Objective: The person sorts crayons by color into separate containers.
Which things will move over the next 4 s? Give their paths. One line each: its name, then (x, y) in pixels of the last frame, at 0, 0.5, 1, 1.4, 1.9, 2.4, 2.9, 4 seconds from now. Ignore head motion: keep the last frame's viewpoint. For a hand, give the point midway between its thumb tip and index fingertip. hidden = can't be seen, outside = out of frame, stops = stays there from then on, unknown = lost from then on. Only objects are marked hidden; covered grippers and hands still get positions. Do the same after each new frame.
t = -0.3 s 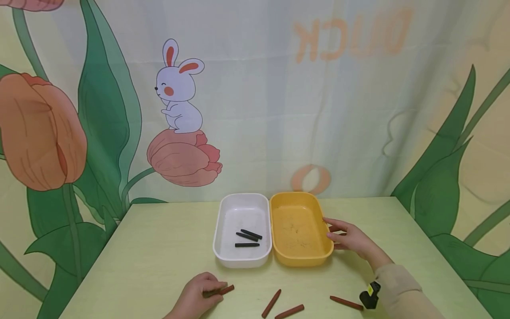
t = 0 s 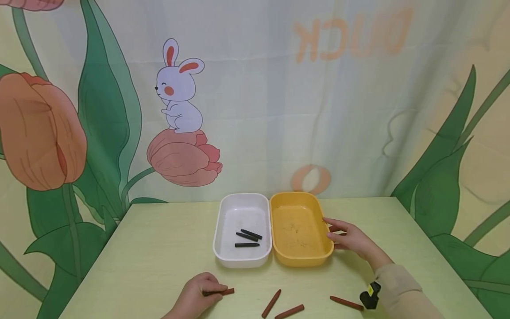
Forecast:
brown crayon: (219, 292) (228, 289) (248, 288) (262, 282) (280, 268) (289, 258) (296, 239) (294, 223)
left hand: (229, 282) (237, 279) (256, 278) (267, 272) (283, 259) (292, 250) (297, 233) (295, 218)

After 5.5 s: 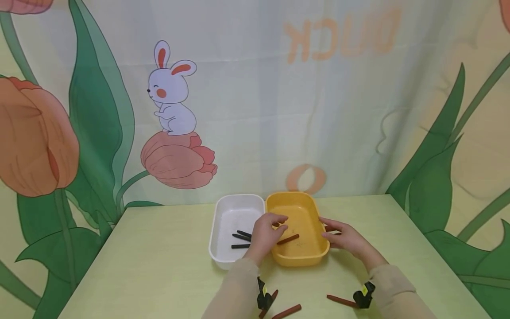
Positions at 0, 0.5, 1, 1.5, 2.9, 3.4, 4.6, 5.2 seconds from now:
brown crayon: (269, 304) (269, 304) (269, 304) (269, 304) (269, 304) (269, 304) (267, 298) (268, 289)
left hand: (285, 217) (285, 225) (283, 230) (282, 244) (273, 279) (272, 287) (269, 288) (271, 278)

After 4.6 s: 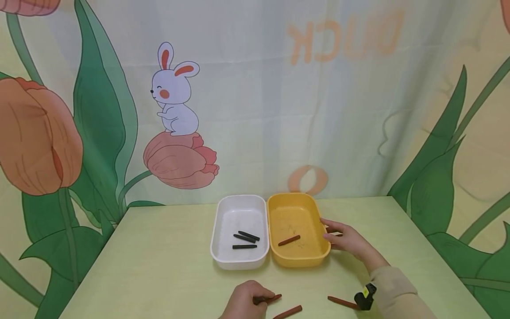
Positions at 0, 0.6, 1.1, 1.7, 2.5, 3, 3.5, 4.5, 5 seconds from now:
brown crayon: (268, 299) (269, 289) (273, 278) (281, 257) (292, 234) (294, 229) (296, 231) (299, 247) (299, 247)
left hand: (270, 288) (272, 279) (275, 268) (283, 249) (292, 228) (293, 224) (295, 226) (295, 221) (302, 230)

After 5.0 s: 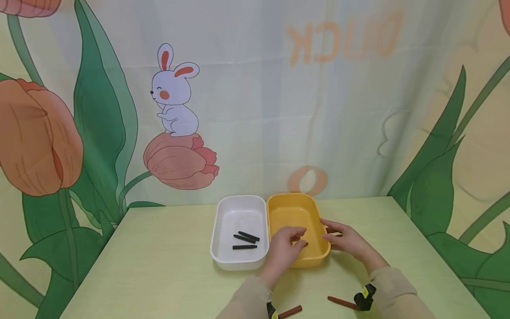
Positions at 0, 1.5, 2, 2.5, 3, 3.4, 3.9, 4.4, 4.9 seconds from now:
brown crayon: (289, 312) (289, 312) (289, 312) (289, 312) (289, 312) (288, 311) (289, 308) (293, 301) (295, 283)
left hand: (302, 230) (293, 262) (291, 275) (292, 292) (293, 298) (289, 300) (290, 298) (296, 292) (296, 274)

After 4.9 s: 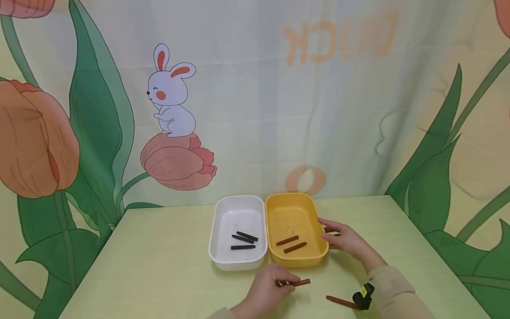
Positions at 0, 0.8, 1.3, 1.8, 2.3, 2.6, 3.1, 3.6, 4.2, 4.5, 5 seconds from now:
brown crayon: (293, 283) (286, 243) (291, 234) (293, 225) (291, 224) (292, 224) (292, 225) (286, 237) stops
left hand: (295, 273) (288, 237) (291, 229) (292, 222) (290, 219) (291, 218) (291, 220) (288, 218) (301, 228) (307, 235) (329, 265)

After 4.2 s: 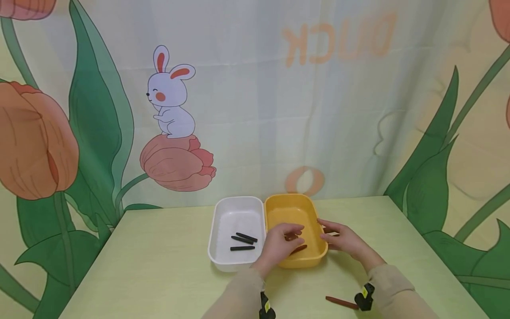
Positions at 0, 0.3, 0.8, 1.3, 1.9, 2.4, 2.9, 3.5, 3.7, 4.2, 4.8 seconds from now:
brown crayon: (342, 302) (342, 302) (342, 302) (342, 302) (342, 302) (342, 302) (342, 302) (328, 293) (324, 292) (313, 276) (296, 242)
left hand: (300, 228) (306, 236) (328, 265) (334, 277) (336, 285) (333, 286) (330, 288) (320, 280) (317, 279) (308, 266) (293, 236)

